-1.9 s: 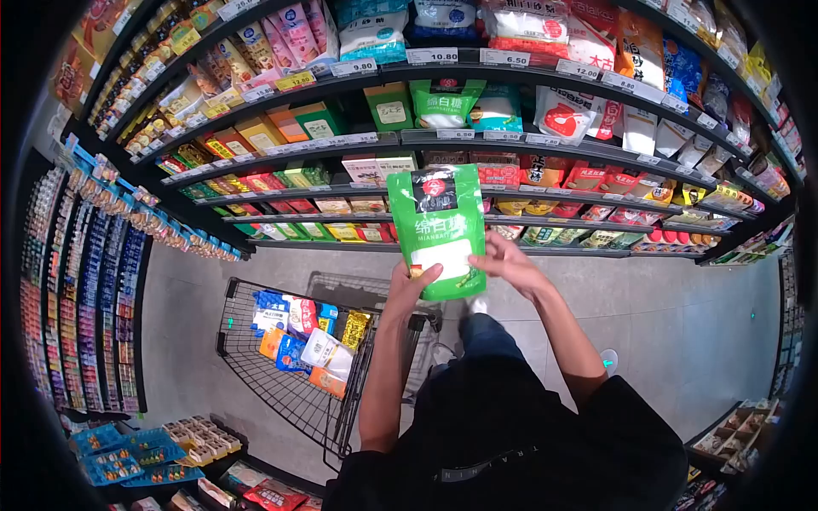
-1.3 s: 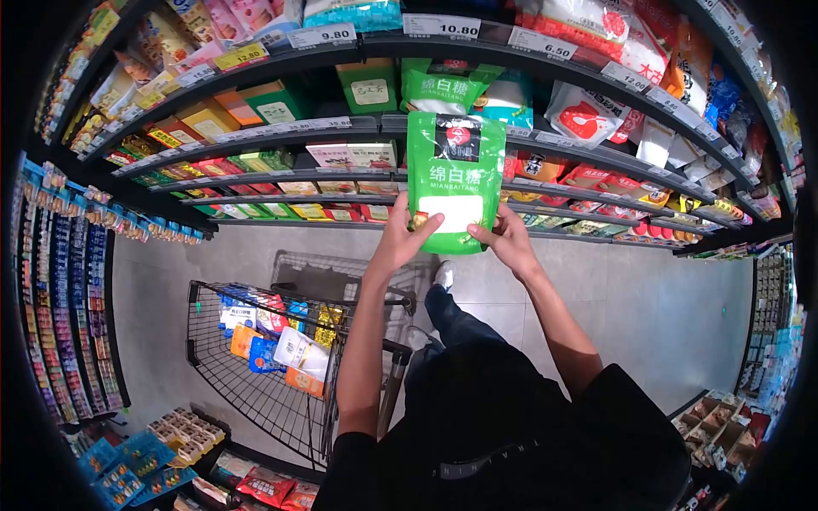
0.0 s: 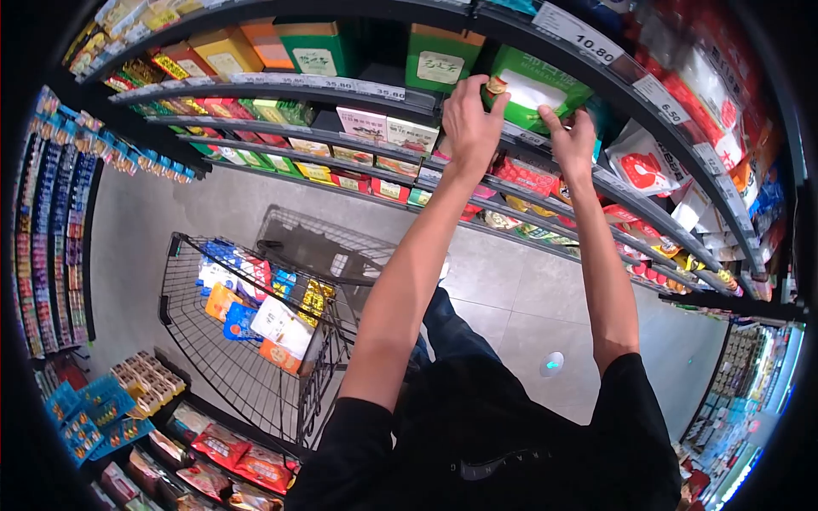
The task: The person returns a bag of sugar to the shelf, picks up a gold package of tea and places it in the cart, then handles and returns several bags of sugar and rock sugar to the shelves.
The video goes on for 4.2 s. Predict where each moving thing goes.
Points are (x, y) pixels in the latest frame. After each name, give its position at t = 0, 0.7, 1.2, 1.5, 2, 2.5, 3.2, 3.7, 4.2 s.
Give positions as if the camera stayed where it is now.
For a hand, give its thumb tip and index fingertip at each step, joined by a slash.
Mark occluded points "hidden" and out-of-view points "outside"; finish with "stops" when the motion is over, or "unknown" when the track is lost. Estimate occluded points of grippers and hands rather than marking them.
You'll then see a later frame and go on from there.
green sugar bag: (534, 92) (525, 88) (517, 87) stops
gold foil tea pack: (314, 300) (314, 300) (314, 300) (314, 300) (314, 300) (306, 296) (206, 337) (144, 354) (96, 325)
black wire shopping cart: (256, 332) (256, 332) (256, 332) (277, 347) (257, 334) (243, 321) (233, 343) (183, 333) (137, 303)
left hand: (505, 94)/(482, 79) (490, 111)/(475, 92) (277, 326)/(276, 320) (275, 366)/(275, 363) (325, 307)/(303, 292) (319, 307)/(298, 292) (219, 335)/(200, 333) (136, 355)/(136, 345) (95, 323)/(97, 321)
right hand: (540, 107)/(556, 111) (549, 106)/(564, 112) (387, 349)/(378, 341) (360, 396)/(356, 394) (366, 388)/(359, 384) (359, 387)/(351, 384) (328, 386)/(334, 383) (219, 342)/(233, 343) (146, 301)/(156, 299)

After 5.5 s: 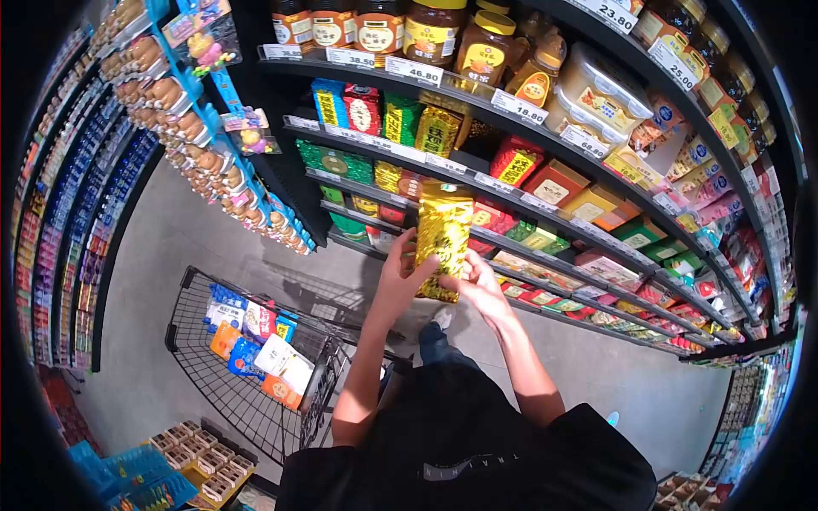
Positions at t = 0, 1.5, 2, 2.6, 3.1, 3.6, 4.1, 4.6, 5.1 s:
gold foil tea pack: (442, 240) (477, 143) stops
black wire shopping cart: (266, 362) (266, 362) (266, 362) (266, 362) (266, 362) (266, 362) (254, 377) (241, 354) (246, 342)
left hand: (438, 264)/(414, 232) (435, 301)/(431, 285) (444, 284)/(442, 269) (467, 134)/(459, 120) (474, 128)/(470, 112) (325, 270)/(319, 253) (266, 408)/(265, 404) (288, 336)/(277, 325) (287, 335)/(274, 321)
right hand: (443, 282)/(446, 249) (472, 149)/(491, 143) (472, 154)/(489, 146) (481, 159)/(486, 133) (481, 167)/(485, 137) (382, 276)/(367, 264) (336, 393)/(329, 384) (332, 382)/(327, 372) (333, 378)/(328, 366)

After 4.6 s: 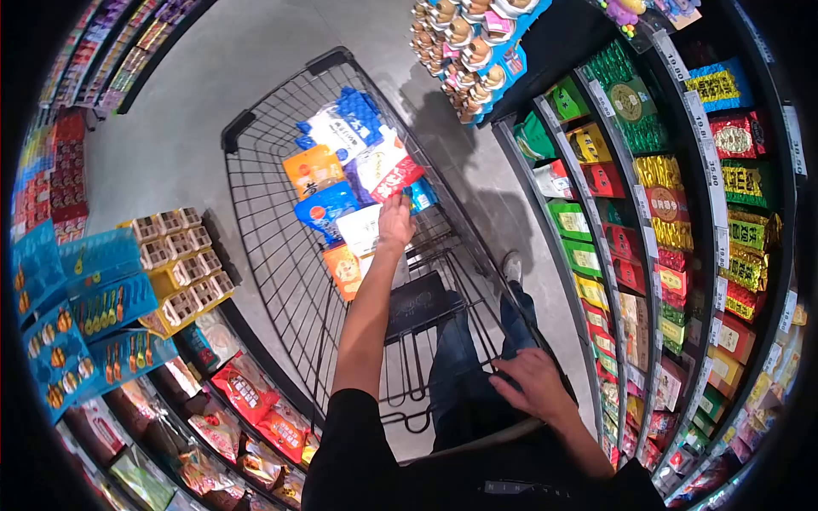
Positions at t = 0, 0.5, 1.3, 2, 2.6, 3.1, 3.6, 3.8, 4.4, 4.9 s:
blue tea pack with yellow label: (419, 194) (419, 194) (392, 229) (516, 307) (689, 316) (698, 239) (716, 73) (712, 56) (704, 28) (695, 28)
black wire shopping cart: (364, 243) (374, 224) (374, 224) (358, 229) stops
left hand: (411, 220)/(406, 198) (409, 216)/(406, 190) (413, 239)/(402, 224) (563, 322)/(527, 272) (644, 356)/(647, 304) (652, 260)/(654, 222) (612, 254)/(601, 226) (589, 282)/(581, 262) (580, 289)/(573, 270) (604, 290)/(600, 269)
right hand: (495, 381)/(498, 365) (496, 373)/(501, 355) (501, 377)/(501, 364) (535, 382)/(605, 324) (645, 377)/(661, 327) (683, 271)/(687, 243) (719, 74)/(724, 85) (709, 51)/(729, 70) (700, 41)/(728, 53) (693, 44)/(709, 54)

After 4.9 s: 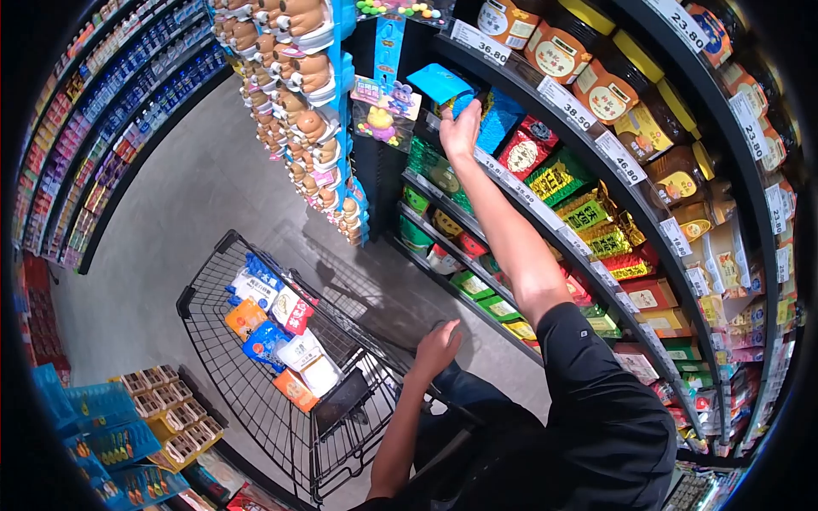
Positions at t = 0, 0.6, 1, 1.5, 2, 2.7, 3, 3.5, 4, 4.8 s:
blue tea pack with yellow label: (498, 120) (492, 115) (491, 111) (485, 116) (483, 118) (480, 119) (482, 120) (482, 120) (482, 120) (490, 123)
left hand: (460, 336)/(456, 322) (459, 188)/(438, 161) (471, 122)/(447, 96) (462, 109)/(438, 83) (466, 110)/(437, 89) (459, 108)/(439, 81) (468, 107)/(445, 77) (469, 112)/(446, 79) (471, 116)/(450, 86) (339, 383)/(335, 372)
right hand: (447, 109)/(469, 103) (494, 135)/(521, 110) (485, 119)/(504, 109) (494, 124)/(507, 99) (498, 130)/(510, 105) (494, 123)/(489, 114) (501, 119)/(496, 103) (499, 113)/(497, 98) (499, 119)/(498, 104) (394, 409)/(382, 404)

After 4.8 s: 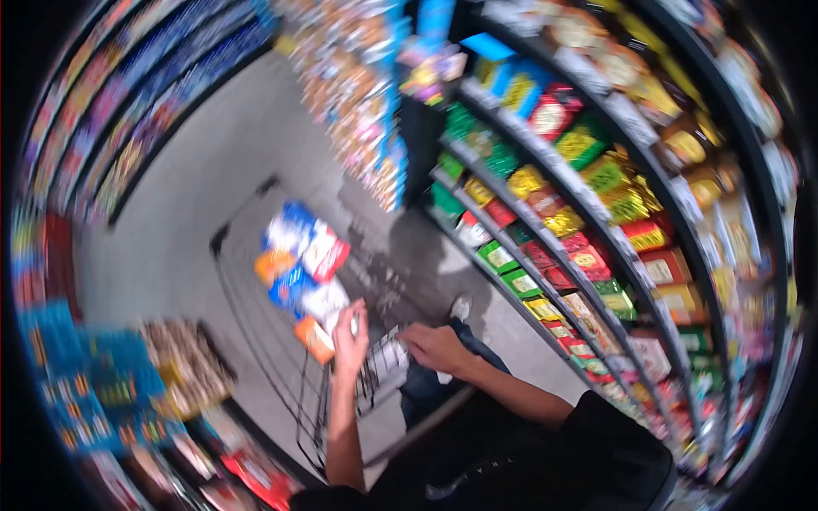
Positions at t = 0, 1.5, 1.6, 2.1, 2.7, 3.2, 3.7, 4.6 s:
red and white sugar pouch: (325, 255) (324, 254) (326, 260) (358, 331) (551, 465) (575, 507) outside (650, 508)
black wire shopping cart: (326, 313) (315, 277) (314, 280) (333, 337) (384, 386) (428, 435) (479, 482) (545, 470)
left hand: (363, 312)/(361, 301) (318, 273)/(325, 273) (319, 280)/(326, 278) (356, 368)/(350, 345) (400, 448)/(382, 451) (455, 473)/(432, 467) (513, 497)/(509, 492) (552, 501)/(535, 497)
right hand: (413, 343)/(402, 335) (411, 343)/(405, 334) (410, 343)/(406, 335) (364, 355)/(359, 337) (528, 462)/(507, 436) (553, 505)/(550, 480) outside/(576, 502) (642, 502)/(640, 495)

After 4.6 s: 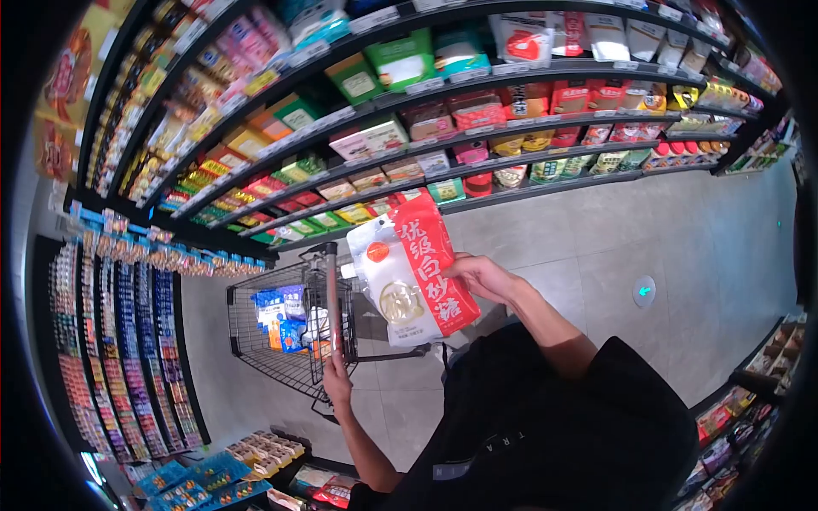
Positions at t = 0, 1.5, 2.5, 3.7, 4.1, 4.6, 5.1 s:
red and white sugar pouch: (412, 272) (586, 162) (599, 156) (668, 160) (654, 145) (642, 155) (635, 151)
black wire shopping cart: (294, 326) (423, 320) (444, 314) stops
left hand: (335, 353)/(341, 359) (520, 237)/(487, 219) (572, 176)/(566, 169) (663, 190)/(650, 175) (655, 171)/(640, 158) (643, 182)/(627, 173) (641, 184)/(619, 166)
right hand: (445, 269)/(428, 264) (611, 149)/(591, 158) (622, 147)/(606, 155) (685, 125)/(672, 132) (677, 145)/(664, 155) (666, 176)/(648, 165) (658, 177)/(641, 155)

